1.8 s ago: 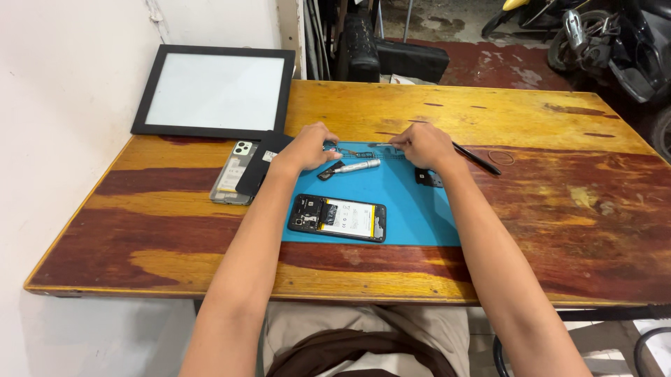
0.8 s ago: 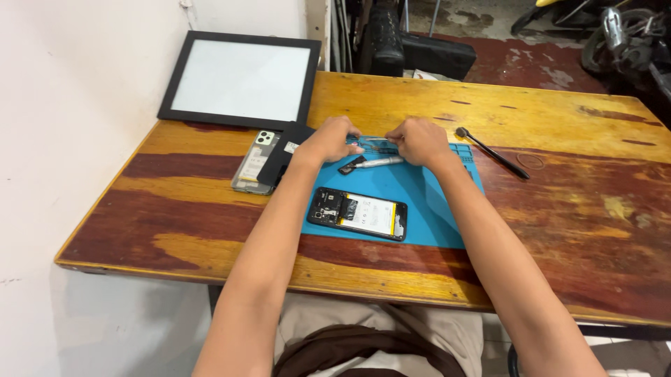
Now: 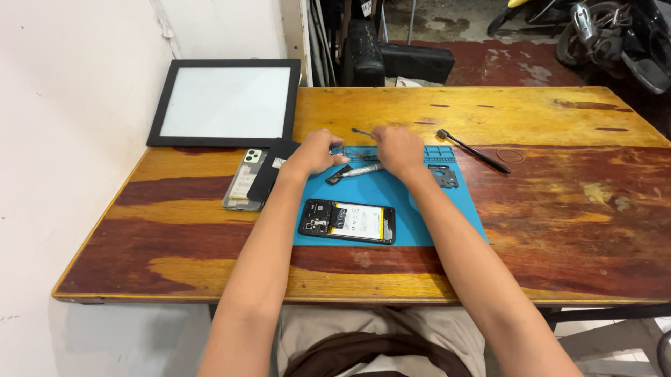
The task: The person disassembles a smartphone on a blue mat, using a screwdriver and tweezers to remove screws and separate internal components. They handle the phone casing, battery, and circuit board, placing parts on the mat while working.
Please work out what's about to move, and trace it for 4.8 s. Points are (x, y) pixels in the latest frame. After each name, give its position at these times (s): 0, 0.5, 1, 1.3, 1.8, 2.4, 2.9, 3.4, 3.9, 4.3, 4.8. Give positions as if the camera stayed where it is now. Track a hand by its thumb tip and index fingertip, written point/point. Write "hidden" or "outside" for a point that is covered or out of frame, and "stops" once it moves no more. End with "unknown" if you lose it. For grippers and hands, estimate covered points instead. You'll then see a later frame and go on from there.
thin metal pry tool: (367, 134) (375, 152) (359, 150) (358, 149) (378, 152) (419, 150) (415, 155) (416, 158) (409, 157) (395, 156) (383, 156)
left hand: (347, 163)/(342, 142) (348, 164)/(340, 144) (348, 165)/(341, 147) (348, 165)/(341, 148) (348, 164)/(349, 151) (344, 176)/(380, 162) (346, 173)/(373, 153) (349, 169)/(363, 160) (350, 167)/(359, 152) stops
right hand: (378, 138)/(374, 138) (385, 153)/(378, 149) (375, 155)/(360, 151) (376, 152)/(362, 146) (387, 155)/(380, 150) (435, 149)/(423, 147) (430, 152)/(417, 152) (442, 156)/(415, 156) (433, 156)/(405, 157) (425, 156)/(396, 155) (410, 156)/(385, 156)

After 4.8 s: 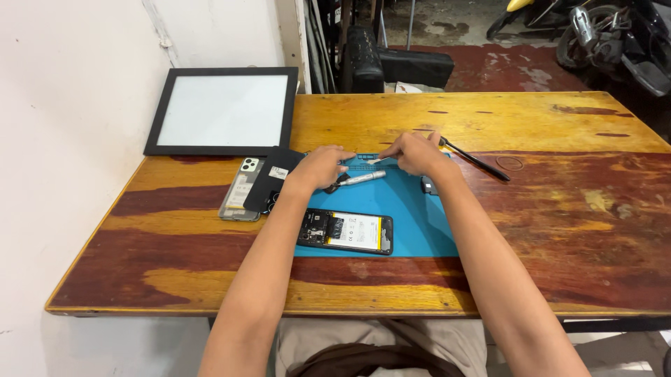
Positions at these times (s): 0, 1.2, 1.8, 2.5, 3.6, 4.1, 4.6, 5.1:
thin metal pry tool: (380, 159) (359, 159) (381, 147) (396, 141) (433, 153) (424, 157) (413, 160) (406, 154)
silver precision screwdriver: (363, 178) (363, 178) (363, 178) (363, 178) (361, 197) stops
left hand: (345, 171)/(353, 154) (347, 170)/(346, 159) (347, 169)/(344, 166) (347, 169)/(342, 167) (373, 187)/(365, 151) (374, 190)/(358, 153) (372, 191)/(361, 149) (374, 188)/(364, 152)
right hand: (408, 159)/(382, 159) (372, 158)/(359, 157) (390, 149)/(379, 141) (410, 142)/(398, 134) (440, 159)/(430, 153) (435, 156)/(419, 153) (428, 166)/(414, 159) (419, 161)/(414, 158)

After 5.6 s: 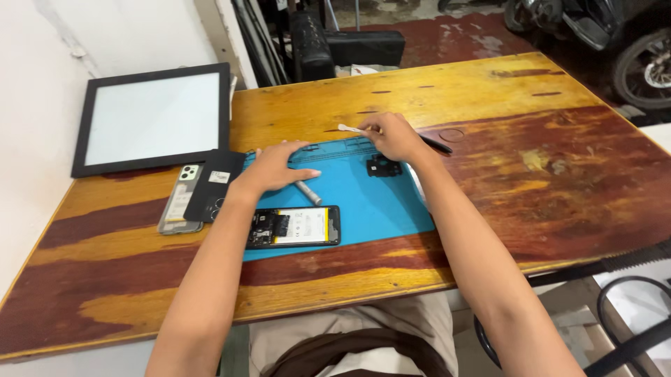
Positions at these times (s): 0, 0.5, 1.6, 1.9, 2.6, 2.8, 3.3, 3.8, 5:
thin metal pry tool: (355, 130) (363, 144) (356, 143) (357, 138) (351, 141) (348, 141) (352, 140) (351, 138) (349, 145)
right hand: (364, 134)/(360, 128) (378, 143)/(363, 139) (357, 145)/(365, 142) (361, 138)/(360, 136) (363, 142)/(355, 139) (359, 146)/(353, 142) (362, 140)/(354, 138) (366, 137)/(351, 140) (369, 141)/(353, 142)

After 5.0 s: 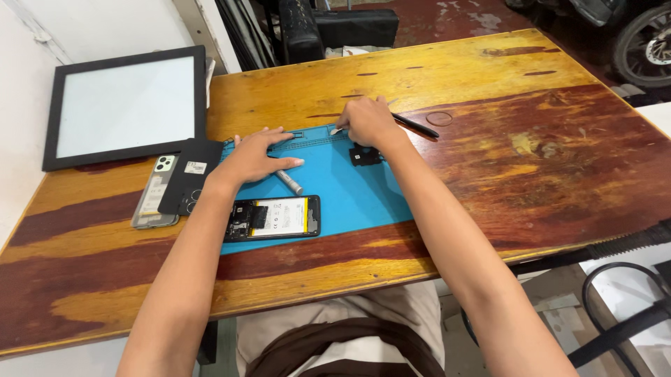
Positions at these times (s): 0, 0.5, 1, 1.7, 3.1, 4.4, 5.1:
thin metal pry tool: (337, 131) (338, 129) (344, 128) (339, 132) (386, 93) (385, 82) (372, 115)
right hand: (357, 126)/(340, 127) (361, 129)/(335, 129) (360, 125)/(344, 125) (346, 130)/(333, 130) (392, 96)/(392, 93) (378, 84)/(382, 88) (373, 110)/(375, 106)

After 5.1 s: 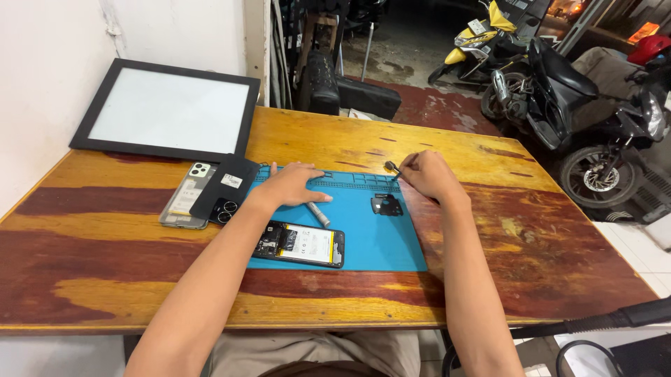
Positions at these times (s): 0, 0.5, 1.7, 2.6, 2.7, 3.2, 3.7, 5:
thin metal pry tool: (399, 174) (397, 175) (405, 183) (408, 201) (410, 202) (411, 210) (407, 193) (408, 191)
left hand: (329, 203)/(322, 174) (329, 202)/(322, 173) (330, 202)/(324, 174) (321, 206)/(323, 169) (331, 199)/(332, 169) (391, 213)/(379, 177) (394, 211)/(384, 178) (396, 210)/(390, 180)
right hand: (402, 170)/(403, 167) (404, 177)/(401, 174) (410, 192)/(407, 178) (406, 191)/(403, 180) (406, 192)/(404, 181) (401, 195)/(402, 182) (409, 193)/(407, 183) (412, 188)/(407, 178)

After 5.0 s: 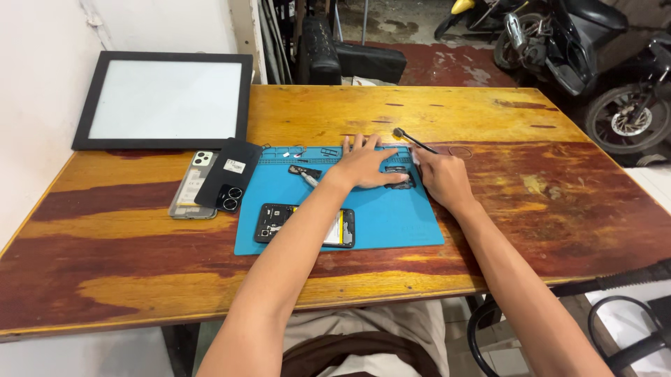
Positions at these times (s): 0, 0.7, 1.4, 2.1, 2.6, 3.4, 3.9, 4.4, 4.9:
thin metal pry tool: (416, 160) (423, 170) (420, 169) (410, 156) (399, 150) (421, 157) (420, 154) (418, 158) (407, 156)
left hand: (405, 181)/(397, 151) (403, 183)/(388, 148) (404, 184)/(389, 150) (402, 183)/(378, 149) stops
right hand: (420, 157)/(415, 147) (427, 163)/(417, 151) (419, 158)/(415, 149) (409, 166)/(407, 157) (400, 153)/(401, 151) (417, 155)/(411, 148) (423, 148)/(417, 144) (412, 159)/(408, 151) (406, 160)/(406, 158)

